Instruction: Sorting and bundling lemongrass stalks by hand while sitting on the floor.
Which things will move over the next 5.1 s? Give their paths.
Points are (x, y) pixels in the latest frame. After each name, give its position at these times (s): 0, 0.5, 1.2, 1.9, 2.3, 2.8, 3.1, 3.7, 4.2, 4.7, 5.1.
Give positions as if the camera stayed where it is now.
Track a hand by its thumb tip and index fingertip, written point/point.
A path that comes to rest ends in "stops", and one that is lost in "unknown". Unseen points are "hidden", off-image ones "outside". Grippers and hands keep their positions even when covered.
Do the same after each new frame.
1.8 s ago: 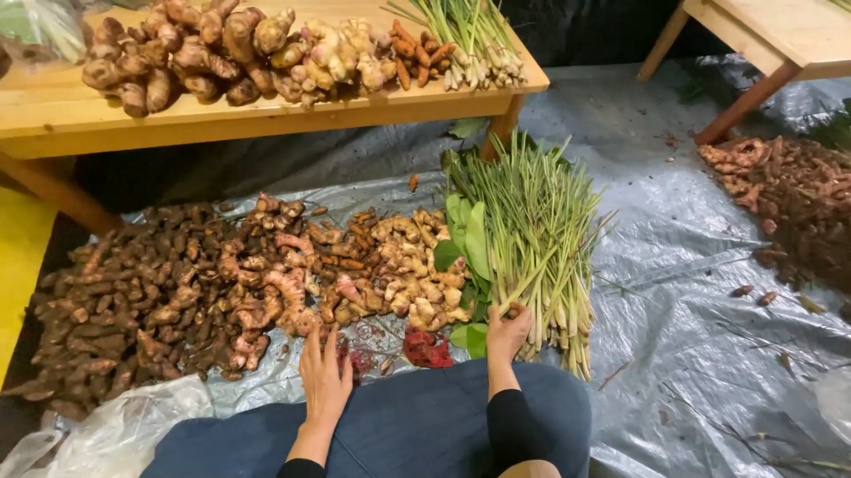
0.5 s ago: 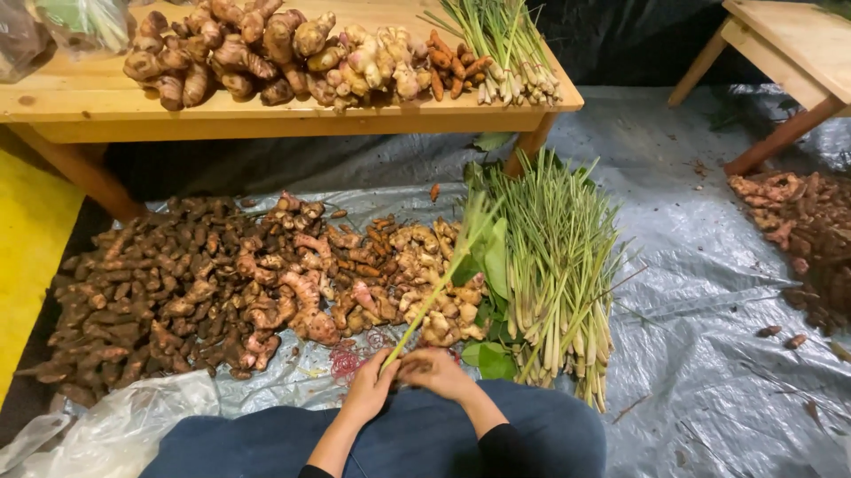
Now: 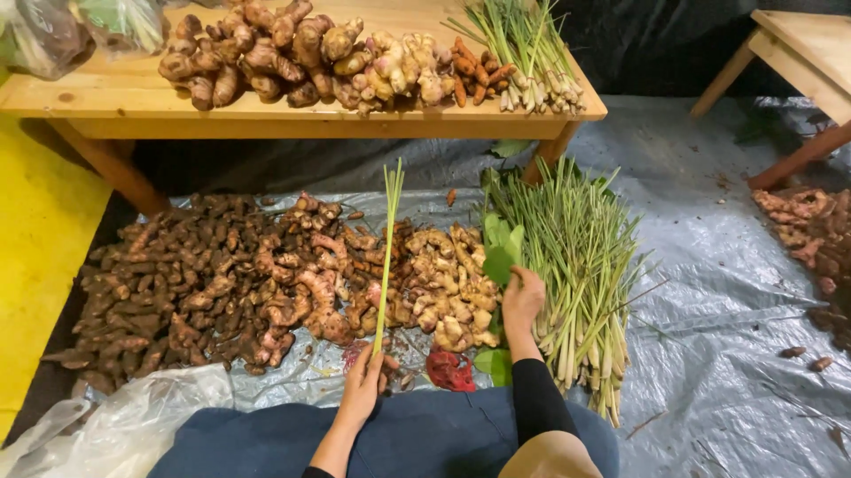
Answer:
red cloth: (449, 370) (432, 361) (401, 373) (426, 388) (432, 388) (433, 365) (452, 334) (440, 346) (472, 343) (530, 350) (534, 344)
straight lemongrass stalk: (387, 268) (356, 293) (347, 283) (388, 272) (396, 280) (445, 266) (463, 285) (460, 277) (444, 270) (444, 257) (440, 247)
round dark green leaf: (497, 266) (533, 275) (533, 275) (533, 275) (533, 275) (533, 275) (533, 275) (533, 275) (533, 275) (533, 275) hidden
left hand: (379, 355)/(387, 341) (364, 355)/(374, 339) (392, 368)/(400, 350) (409, 347)/(406, 335) (415, 351)/(421, 337) (417, 356)/(424, 341) (429, 368)/(432, 348) (421, 355)/(426, 347) (438, 339)/(431, 317) (438, 318)/(433, 303) (457, 323)/(454, 312)
right hand: (513, 277)/(512, 269) (442, 367)/(442, 347) (407, 363)/(405, 357) (418, 376)/(427, 361) (433, 357)/(429, 356) (424, 359)/(432, 349) (450, 314)/(452, 314) (431, 341)/(438, 331) (470, 333)/(472, 331) (538, 338)/(558, 332) (534, 329)/(544, 327)

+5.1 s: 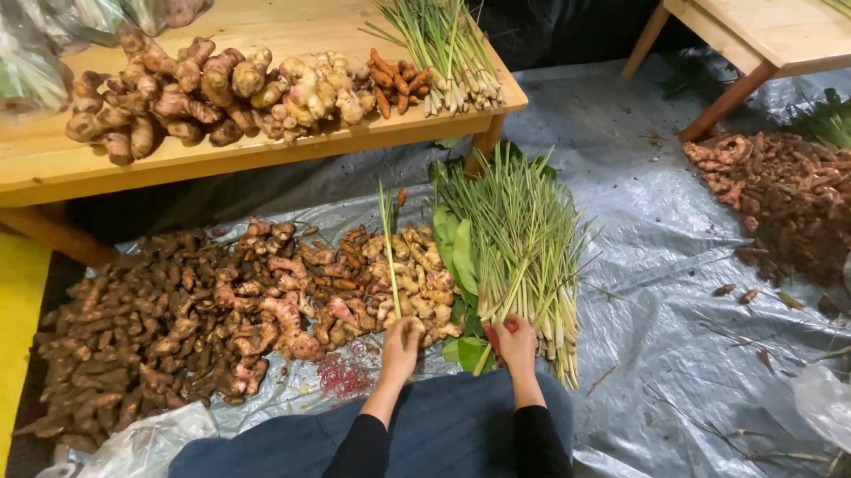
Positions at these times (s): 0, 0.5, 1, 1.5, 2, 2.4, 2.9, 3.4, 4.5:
red cloth: (495, 337) (465, 366) (428, 358) (437, 351) (373, 351) (360, 393) (382, 384) (378, 371) (408, 361)
straight lemongrass stalk: (391, 259) (367, 283) stops
thin curved lemongrass stalk: (509, 295) (483, 313) (449, 312) (420, 347) (330, 295) (248, 321) (252, 322) (293, 324) (380, 312)
left hand: (420, 329)/(415, 318) (445, 361)/(448, 364) (412, 366)/(419, 362) (369, 390)/(376, 391) (344, 362)/(349, 353) (320, 363)/(327, 357) (330, 346)/(340, 329) (355, 367)/(372, 351) (393, 400)/(390, 385)
right hand: (495, 322)/(504, 318) (462, 340)/(456, 348) (443, 333)/(430, 330) (445, 317)/(435, 329) (384, 335)/(378, 317) (351, 400)/(352, 383) (380, 387)/(387, 352) (364, 386)/(365, 366) (405, 338)/(397, 340)

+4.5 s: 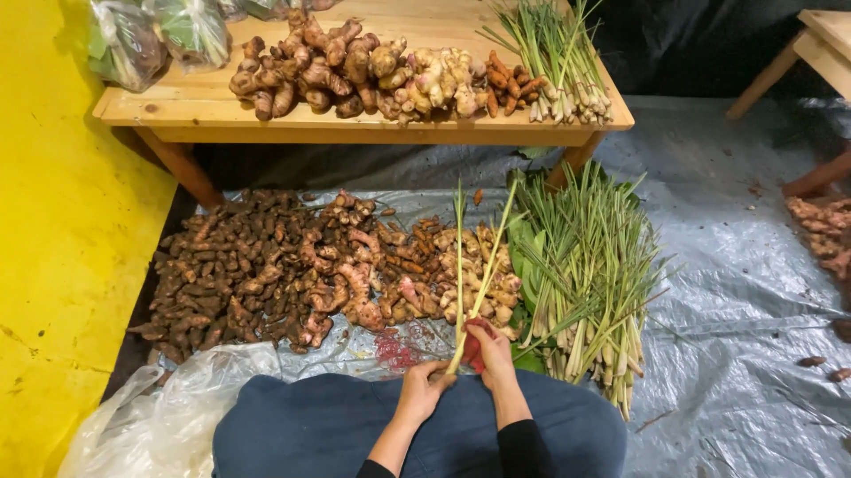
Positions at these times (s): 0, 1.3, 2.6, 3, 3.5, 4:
red cloth: (473, 348) (526, 325) (470, 322) (450, 335) (441, 350) (449, 344)
thin curved lemongrass stalk: (484, 287) (446, 269) stops
leafy lemongrass stalk: hidden (548, 289) (475, 296) (460, 278) (466, 281) (472, 280)
left hand: (452, 380)/(451, 366) (416, 340)/(442, 345) (430, 363)/(439, 353) (420, 354)/(426, 351) (415, 348)/(420, 351) (427, 363)/(429, 352)
right hand: (474, 326)/(466, 326) (521, 326)/(528, 317) (471, 309)/(474, 301) (459, 309)/(446, 313) (442, 328)/(436, 323) (445, 325)/(443, 319)

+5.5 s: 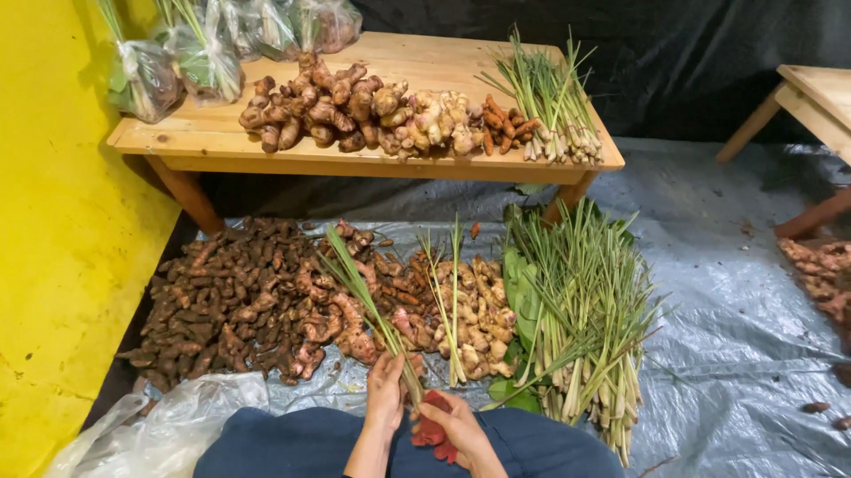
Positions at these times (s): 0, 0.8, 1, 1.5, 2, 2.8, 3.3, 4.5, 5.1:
red cloth: (433, 425) (452, 429) (464, 396) (458, 372) (511, 384) (525, 373) (523, 368) (446, 398) (460, 368)
leafy lemongrass stalk: (376, 319) (425, 322) (442, 307) (448, 300) stops
lemongrass stalks with fanned leaves: hidden hidden hidden hidden (545, 329) (535, 325) (532, 326) (463, 349) (455, 330)
left hand: (399, 359)/(398, 352) (435, 375)/(440, 358) (433, 377)/(430, 355) (420, 384)/(421, 368) (427, 390)/(428, 375) (436, 392)/(435, 378) (461, 393)/(459, 377) (430, 382)/(436, 370) (427, 394)/(429, 387)
right hand: (423, 407)/(418, 401) (450, 411)/(445, 399) (461, 381)/(458, 366) (456, 358)/(463, 354) (515, 362)/(523, 362) (521, 368)/(534, 357) (521, 360)/(529, 357) (440, 393)/(432, 374) (466, 345)/(478, 332)

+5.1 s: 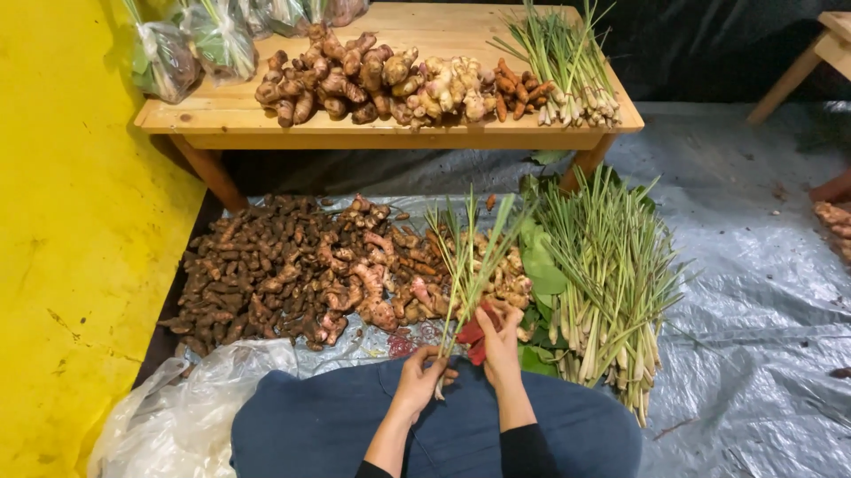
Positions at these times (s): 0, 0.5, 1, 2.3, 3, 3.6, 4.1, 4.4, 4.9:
red cloth: (476, 336) (448, 364) (470, 357) (470, 339) (463, 351) (441, 373) (461, 364) (459, 369) (456, 362)
lemongrass stalks with fanned leaves: (471, 300) (467, 299) (489, 301) (477, 298) (473, 278) (372, 289) (368, 295) (362, 293) (359, 298)
left hand: (444, 361)/(447, 355) (434, 361)/(440, 347) (453, 362)/(460, 349) (444, 369)/(450, 369) (439, 367)/(446, 357) (417, 331)/(428, 327) (428, 336)/(434, 331) (422, 330)/(428, 325) (426, 327)/(433, 320)
right hand: (482, 314)/(493, 302) (450, 352)/(451, 339) (476, 331)/(474, 323) (470, 329)/(478, 313) (453, 337)/(456, 333) (444, 373)/(443, 348) (458, 351)/(465, 339) (451, 365)/(460, 349) (456, 362)/(454, 343)

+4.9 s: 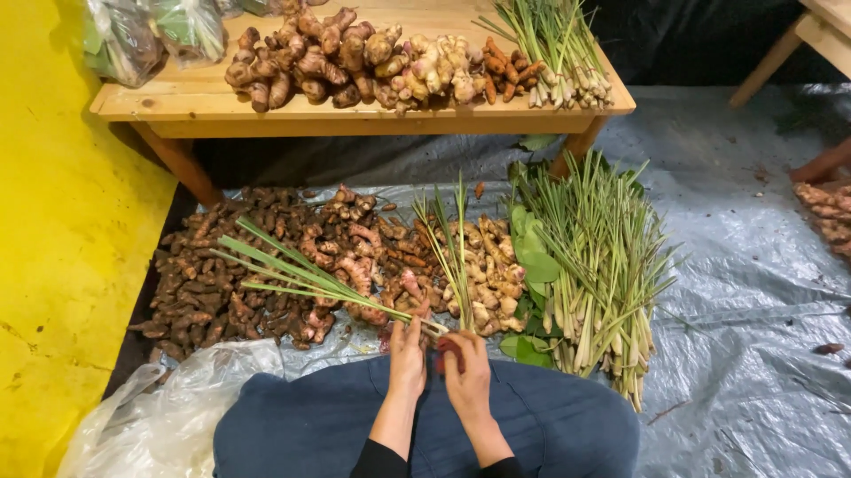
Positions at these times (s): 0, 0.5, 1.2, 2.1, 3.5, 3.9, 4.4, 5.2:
red cloth: (448, 356) (456, 364) (499, 346) (511, 344) (504, 361) (459, 378) (438, 348) (444, 350)
lemongrass stalks with fanned leaves: (346, 293) (384, 278) (441, 258) (461, 253) (454, 264) stops
long lemongrass stalk: hidden hidden hidden hidden (519, 283) (351, 281) (305, 388) (319, 352)
left hand: (416, 321)/(423, 313) (436, 328)/(439, 317) (474, 305)/(470, 295) (474, 298)/(461, 281) (454, 344)/(455, 338) (432, 344)/(434, 338) (428, 353)/(430, 348) (395, 336)/(418, 338)
right hand: (448, 356)/(446, 336) (450, 361)/(458, 341) (512, 325)/(503, 319) (544, 329)/(519, 323) (502, 335)/(504, 329) (450, 360)/(451, 352) (435, 350)/(439, 333) (440, 354)/(448, 338)

